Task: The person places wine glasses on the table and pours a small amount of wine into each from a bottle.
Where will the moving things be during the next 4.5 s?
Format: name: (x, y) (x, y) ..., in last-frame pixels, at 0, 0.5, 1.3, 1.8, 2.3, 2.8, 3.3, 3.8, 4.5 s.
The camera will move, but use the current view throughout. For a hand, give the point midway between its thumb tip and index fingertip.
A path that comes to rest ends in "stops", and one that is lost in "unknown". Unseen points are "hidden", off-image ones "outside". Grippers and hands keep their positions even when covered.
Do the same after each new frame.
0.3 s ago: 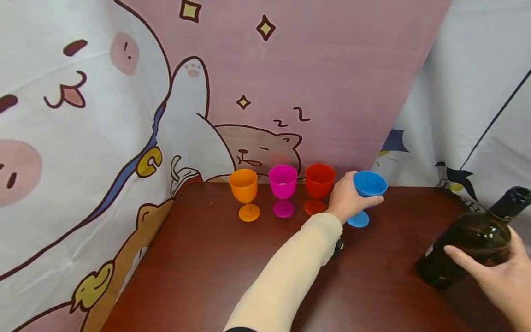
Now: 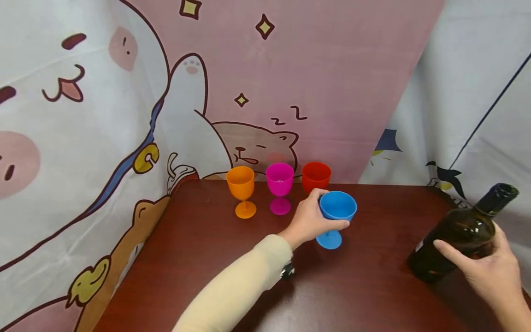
blue plastic wine glass: (335, 218) (289, 225) (290, 224) stops
dark green wine bottle: (459, 237) (450, 233) (375, 197) (374, 187) (380, 185) (382, 185) (384, 187) (382, 186) (364, 211)
left hand: (345, 207) (298, 212) (300, 210) stops
right hand: (461, 228) (449, 221) (360, 196) (351, 193) (356, 191) (359, 191) (361, 192) (359, 191) (347, 210)

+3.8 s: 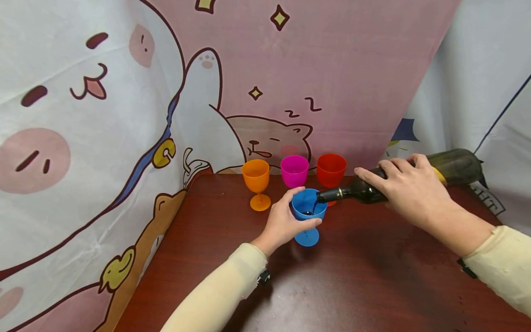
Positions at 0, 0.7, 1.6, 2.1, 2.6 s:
blue plastic wine glass: (309, 216) (310, 217) (309, 217) (309, 216) (340, 213)
dark green wine bottle: (402, 178) (383, 203) (487, 229) hidden hidden
left hand: (317, 203) (319, 203) (319, 205) (319, 204) (346, 200)
right hand: (378, 183) (364, 203) (496, 206) unknown

